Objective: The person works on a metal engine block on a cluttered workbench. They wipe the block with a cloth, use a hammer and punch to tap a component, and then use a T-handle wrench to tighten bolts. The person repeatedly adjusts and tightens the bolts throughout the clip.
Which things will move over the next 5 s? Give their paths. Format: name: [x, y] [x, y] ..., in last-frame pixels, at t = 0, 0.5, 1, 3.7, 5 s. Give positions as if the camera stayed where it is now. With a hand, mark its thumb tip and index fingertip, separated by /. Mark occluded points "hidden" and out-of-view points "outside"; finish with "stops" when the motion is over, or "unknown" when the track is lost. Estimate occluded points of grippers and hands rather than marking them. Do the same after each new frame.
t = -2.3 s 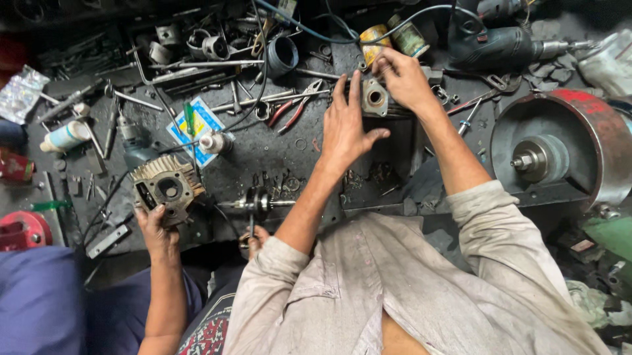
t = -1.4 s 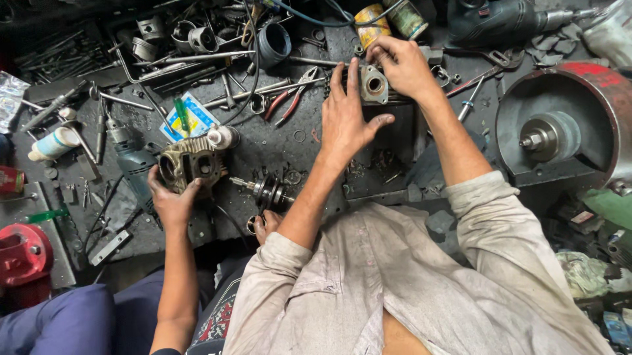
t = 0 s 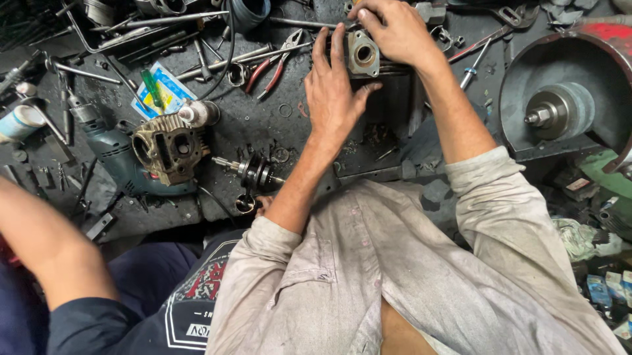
left hand: [376, 87]/[335, 27] [378, 96]/[340, 23] [376, 92]/[341, 23] [365, 93]/[339, 29] [350, 86]/[341, 24]
right hand: [359, 13]/[356, 11] [367, 6]/[372, 4] [361, 11]/[360, 9] unknown

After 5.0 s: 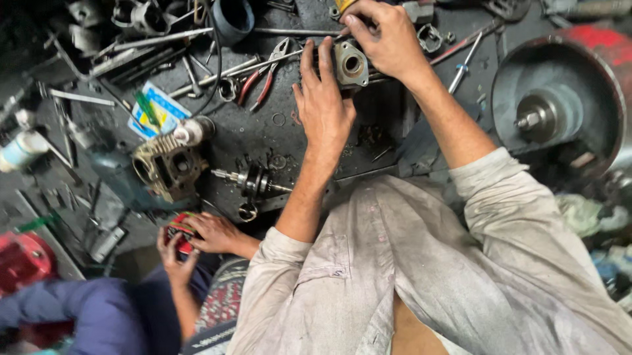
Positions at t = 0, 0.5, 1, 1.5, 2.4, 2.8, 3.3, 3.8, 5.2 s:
left hand: [340, 98]/[326, 41] [342, 98]/[319, 45] [356, 101]/[317, 46] [352, 99]/[317, 45] [363, 102]/[318, 45] [353, 98]/[315, 43] [364, 100]/[316, 41] [358, 98]/[318, 41] [352, 96]/[317, 42]
right hand: [349, 20]/[349, 19] [344, 23]/[341, 23] [342, 24]/[340, 29] [339, 19]/[337, 21] [347, 13]/[339, 33] [341, 14]/[332, 30] [339, 17]/[335, 30] [341, 16]/[335, 30] [335, 26]/[338, 28]

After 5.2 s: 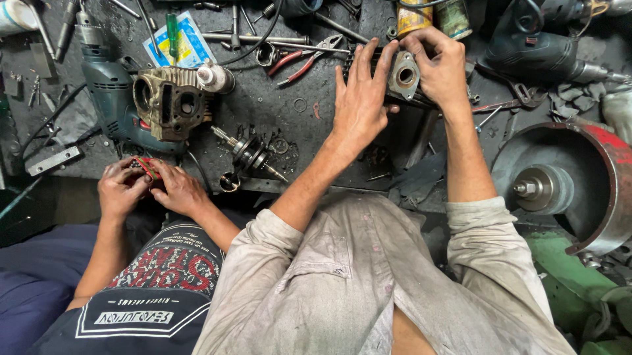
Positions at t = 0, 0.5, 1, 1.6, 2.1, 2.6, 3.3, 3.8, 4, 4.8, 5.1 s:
silver engine cylinder head: [404, 76] [405, 78] [407, 76] [398, 83] [363, 108] [356, 110] [350, 98] [373, 101] [377, 102] [392, 105] [392, 105]
dark grey cloth rag: [422, 179] [422, 179] [422, 179] [422, 179] [422, 179] [422, 179] [422, 179] [422, 179] [422, 179] [500, 128] [496, 102]
left hand: [391, 107]/[391, 43] [401, 113]/[391, 44] [400, 107]/[393, 43] [397, 96]/[365, 44] [347, 116]/[351, 113] [342, 132]/[324, 132] [314, 86]/[304, 78] [357, 65]/[358, 49] [347, 74]/[347, 62] [470, 183]/[483, 144] [471, 199]/[496, 159]
right hand: [408, 37]/[407, 40] [423, 31]/[411, 35] [446, 31]/[412, 28] [423, 34]/[415, 38] [376, 104]/[376, 88] [354, 126]/[360, 117] [444, 101]/[441, 90] [425, 77]/[433, 64] [441, 130]/[460, 114] [534, 123]/[521, 111] [544, 104]/[501, 82]

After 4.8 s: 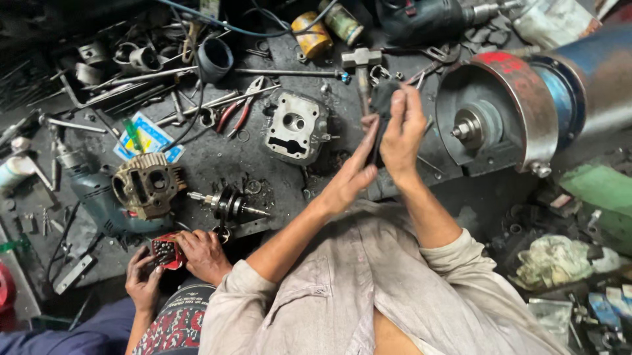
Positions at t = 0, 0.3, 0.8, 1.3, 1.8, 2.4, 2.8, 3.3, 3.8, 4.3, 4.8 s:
silver engine cylinder head: [296, 128] [296, 128] [296, 128] [294, 129] [296, 131] [310, 143] [309, 141] [310, 135] [309, 129] stops
dark grey cloth rag: [383, 110] [377, 90] [260, 49] [300, 82] stops
steel T-handle wrench: [428, 125] [428, 125] [428, 125] [428, 125] [404, 139] [394, 172] [331, 158] [319, 155] [307, 140] [304, 117] [294, 124]
left hand: [369, 168]/[377, 129] [371, 181]/[369, 140] [242, 50]/[224, 21] [268, 121]/[267, 115] [273, 128]/[273, 123] [300, 124]/[296, 117] [294, 124]/[289, 120] [296, 123]/[292, 120] [296, 114]/[293, 109] stops
right hand: [398, 96]/[389, 90] [405, 76]/[366, 75] [372, 156]/[385, 135] [406, 168]/[410, 158] [387, 164]/[396, 151] [408, 186]/[398, 160] [337, 162]/[334, 142] [331, 166]/[328, 147] [326, 155]/[320, 134] [327, 128]/[317, 114] [323, 139]/[306, 123]

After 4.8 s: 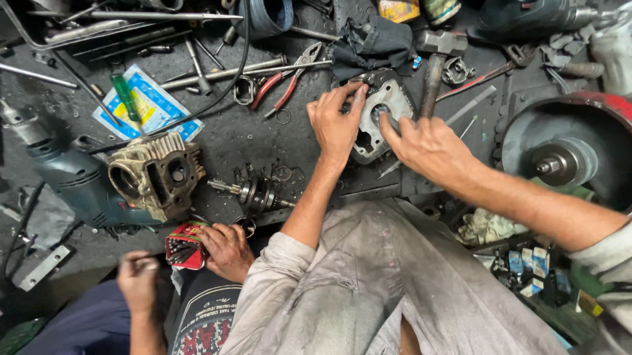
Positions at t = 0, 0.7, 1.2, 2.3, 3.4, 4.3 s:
steel T-handle wrench: [392, 124] [371, 88] [394, 123] [364, 103] [383, 107] [382, 94]
right hand: [407, 139]/[390, 115] [390, 137]/[390, 129] [443, 111]/[441, 107] [408, 130]/[399, 119] [439, 125]/[445, 100] [408, 135]/[403, 128]

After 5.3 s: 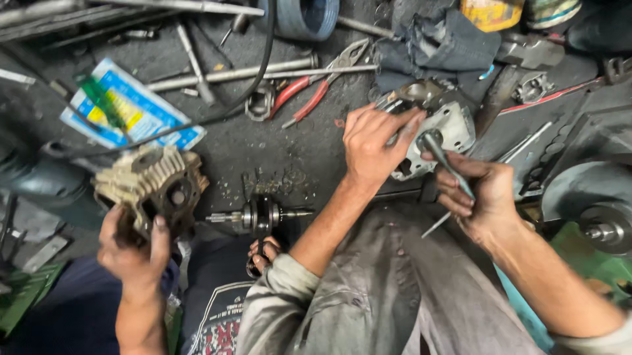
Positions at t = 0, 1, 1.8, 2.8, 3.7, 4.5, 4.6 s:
silver engine cylinder head: [430, 133] [430, 130] [429, 137] [434, 140] [434, 150] stops
steel T-handle wrench: [448, 166] [447, 155] [446, 157] [444, 152] [446, 161] [451, 178] [455, 183]
left hand: [419, 118]/[416, 110] [418, 119]/[416, 108] [416, 122]/[414, 112] [420, 121]/[419, 112] [421, 129]/[421, 121] [414, 128]/[416, 123] [414, 130]/[414, 124]
right hand: [440, 171]/[448, 141] [436, 175]/[443, 146] [445, 183]/[450, 139] [447, 192]/[457, 146] [467, 224]/[467, 163] [500, 178]/[505, 144] [508, 203]/[545, 158]

